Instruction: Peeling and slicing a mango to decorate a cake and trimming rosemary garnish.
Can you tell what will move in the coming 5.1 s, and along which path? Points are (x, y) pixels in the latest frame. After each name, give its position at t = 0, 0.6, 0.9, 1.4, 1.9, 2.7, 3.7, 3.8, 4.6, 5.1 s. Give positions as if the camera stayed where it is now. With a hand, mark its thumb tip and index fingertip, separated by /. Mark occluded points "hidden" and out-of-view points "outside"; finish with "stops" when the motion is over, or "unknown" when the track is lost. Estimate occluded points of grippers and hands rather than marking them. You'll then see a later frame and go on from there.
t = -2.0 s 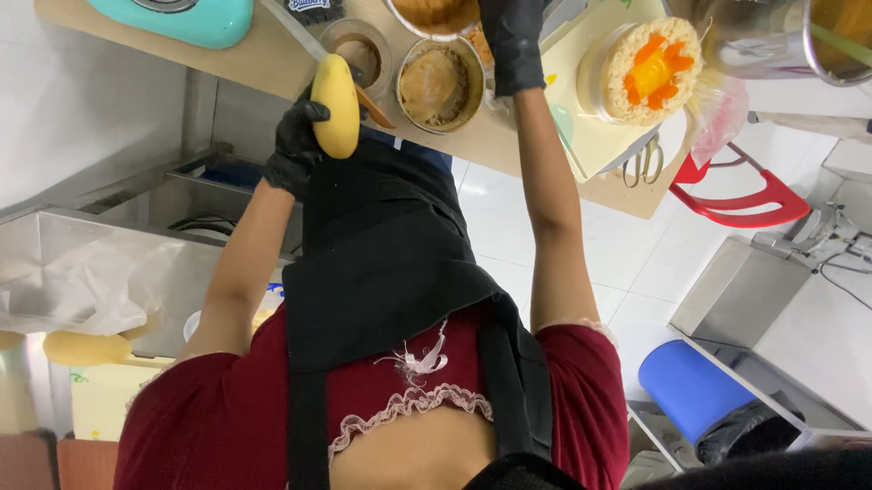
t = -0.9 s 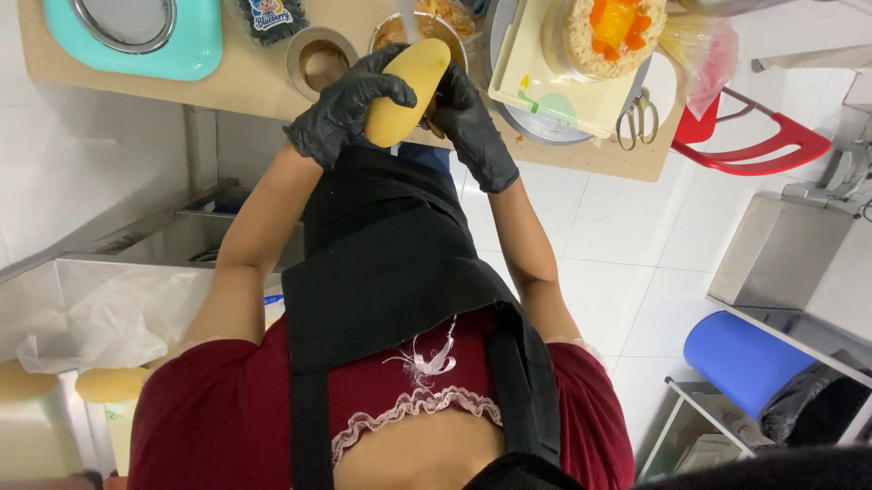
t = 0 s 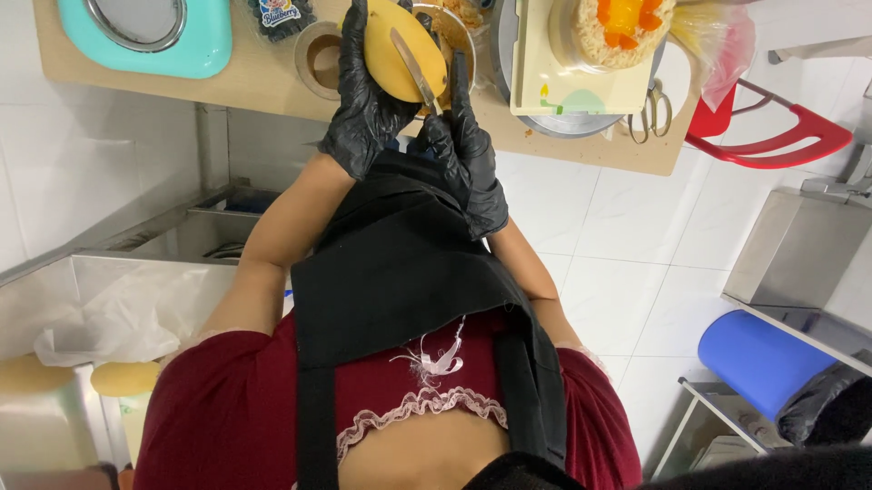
yellow mango: (402, 52) (374, 66) (337, 68) (357, 26) (330, 38) (330, 38) (330, 38) (330, 38) outside (407, 27)
wooden-handled knife: (428, 98) (505, 46) (499, 58) (502, 64) (500, 53) outside (513, 56) (516, 66) (426, 91) (432, 92)
left hand: (354, 16)/(408, 12) (330, 33)/(370, 19) (304, 40)/(324, 30) (371, 58)/outside outside outside outside outside outside (369, 4)/outside
right hand: (431, 122)/(458, 73) (502, 87)/(518, 34) (493, 90)/(502, 58) (492, 88)/(505, 64) (490, 95)/(508, 64) outside (526, 101)/(518, 80) (525, 107)/(509, 85) (434, 130)/(432, 84) (440, 119)/(459, 69)

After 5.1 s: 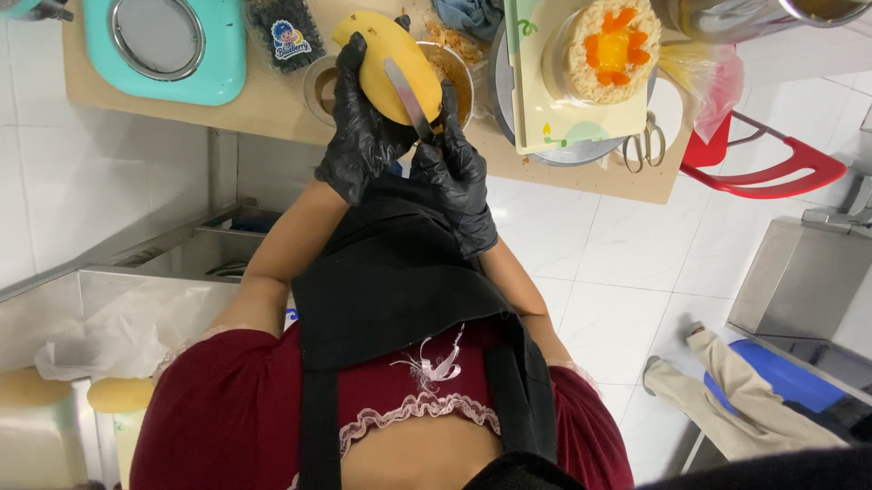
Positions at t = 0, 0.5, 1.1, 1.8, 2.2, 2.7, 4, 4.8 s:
yellow mango: (390, 65) (405, 63) (388, 57) (417, 63) (422, 75) (424, 73) (386, 82) (396, 31)
wooden-handled knife: (420, 122) (425, 119) (440, 97) (466, 100) (416, 139) (419, 137) (477, 107) (393, 76)
left hand: (354, 43)/(406, 28) (384, 45)/(417, 42) (388, 66)/(399, 45) (395, 55)/(416, 44) (397, 30)/(428, 28) (404, 36)/(425, 33) (354, 36)/(400, 49) outside
right hand: (425, 149)/(444, 103) (429, 139)/(457, 96) (436, 126)/(450, 100) (471, 130)/(472, 105) (436, 160)/(446, 112) (434, 153)/(451, 101) (477, 135)/(476, 100) unknown

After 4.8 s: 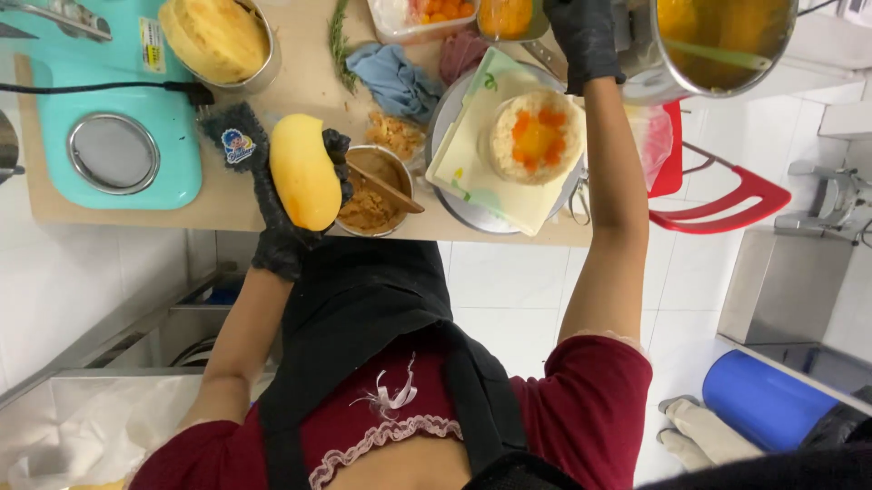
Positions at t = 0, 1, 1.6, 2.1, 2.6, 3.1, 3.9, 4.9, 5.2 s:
yellow mango: (304, 171) (320, 111) (282, 176) (294, 214) (294, 211) (297, 227) (292, 238) (304, 259) (306, 268)
wooden-handled knife: (352, 169) (352, 169) (352, 169) (390, 175) (370, 226) (359, 229) (356, 227) (358, 209) (357, 198)
left hand: (307, 47)/(354, 55) (301, 67)/(343, 65) (290, 139)/(331, 130) (262, 186)/(298, 179) (255, 184)/(297, 181) (263, 196)/(299, 190) (255, 207)/(293, 195) (272, 227)/(310, 211) (279, 243)/(317, 224)

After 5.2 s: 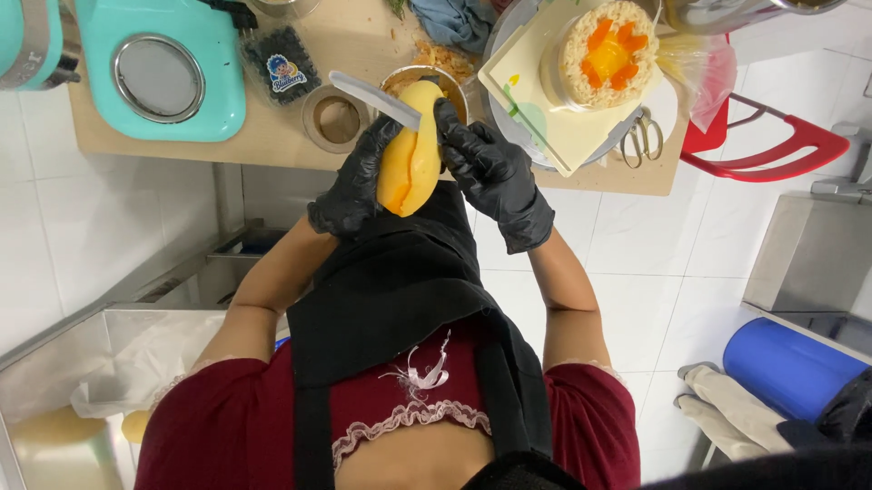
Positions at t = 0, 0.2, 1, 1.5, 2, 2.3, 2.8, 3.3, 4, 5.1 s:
yellow mango: (410, 148) (394, 142) (404, 152) (408, 158) (424, 164) (403, 129) (398, 105) (377, 83) (402, 92) (411, 122)
wooden-handled knife: (416, 121) (425, 126) (423, 98) (436, 98) (443, 75) (436, 90) (423, 119) (406, 155) (399, 148) (413, 168)
left hand: (391, 113)/(420, 104) (391, 121)/(420, 106) (394, 127)/(415, 100) (399, 129)/(427, 116) (418, 147)/(436, 111) (420, 134)/(437, 90) (364, 75)/(398, 60) (330, 47)/(379, 41) (362, 58)/(414, 53) (389, 80)/(415, 75)
right hand: (449, 155)/(444, 114) (456, 153)/(450, 121) (463, 139)/(449, 115) (477, 136)/(447, 97) (461, 106)/(448, 98) (454, 119)/(441, 130) (426, 149)/(419, 148) (426, 173)/(429, 125) (420, 160)/(423, 122) (435, 189)/(433, 135)

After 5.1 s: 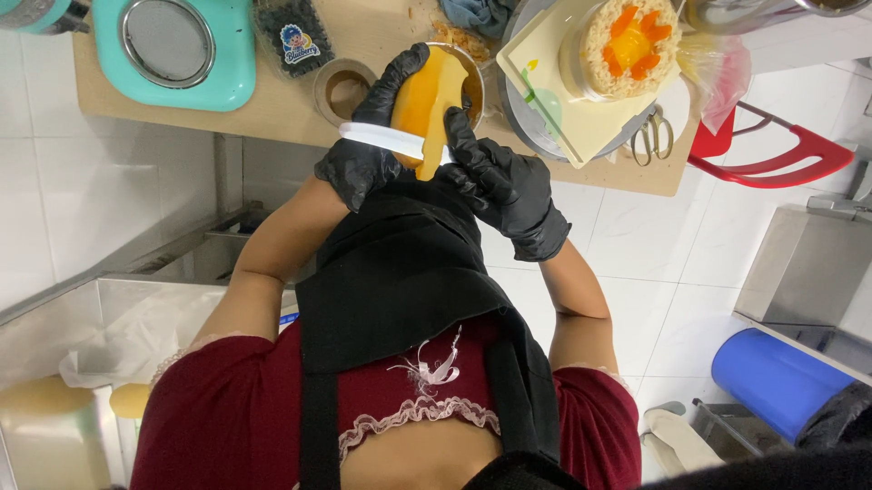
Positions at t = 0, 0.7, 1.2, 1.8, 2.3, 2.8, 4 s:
yellow mango: (426, 106) (419, 113) (410, 123) (427, 143) (419, 75) (396, 82) (413, 108)
wooden-handled knife: (431, 151) (428, 139) (437, 136) (454, 117) (465, 88) (435, 139) (432, 172)
left hand: (408, 61)/(433, 58) (391, 80)/(418, 79) (400, 91)/(428, 90) (414, 106)/(445, 106) (402, 80)/(448, 79) (361, 44)/(405, 46) (398, 72)/(431, 71)
right hand: (450, 176)/(453, 119) (448, 165)/(452, 122) (461, 156)/(463, 116) (473, 142)/(479, 93) (484, 106)/(460, 109) (451, 169)/(455, 126) (447, 186)/(451, 127)

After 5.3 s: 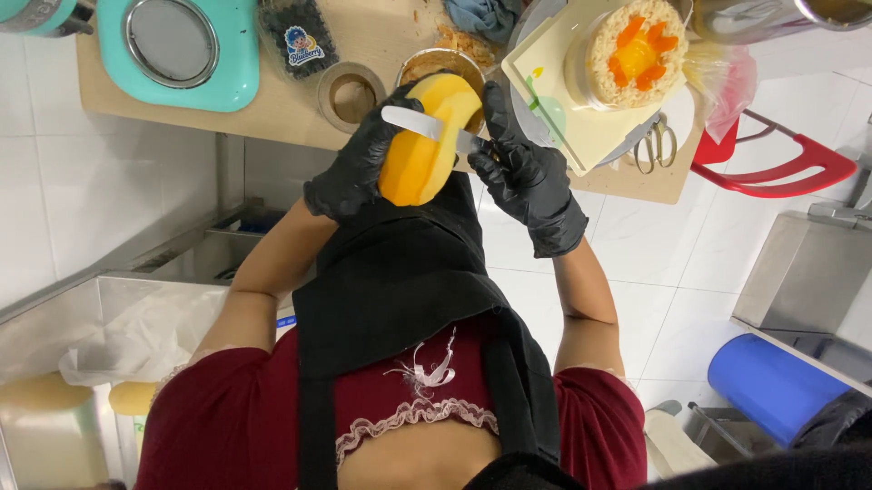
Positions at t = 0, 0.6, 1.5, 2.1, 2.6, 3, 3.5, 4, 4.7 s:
yellow mango: (426, 140) (439, 139) (415, 135) (412, 151) (401, 94) (388, 53) (414, 77) (415, 92) (410, 94)
wooden-handled knife: (458, 137) (462, 84) (449, 90) (449, 102) (447, 132) (425, 143) (421, 139) (434, 144) (425, 123)
left hand: (410, 116)/(432, 102) (428, 116)/(440, 80) (422, 100)/(445, 97) (426, 106)/(448, 113) (378, 49)/(421, 54) (362, 25)/(393, 18) (388, 35)/(422, 42) (402, 53)/(427, 47) (373, 70)/(398, 56)
right hand: (476, 150)/(495, 96) (480, 120)/(479, 86) (475, 127)/(469, 91) (472, 127)/(459, 110) (464, 130)/(454, 164) (434, 164)/(443, 123) (440, 155)/(442, 121) (456, 171)/(450, 122) (447, 149)/(446, 106)

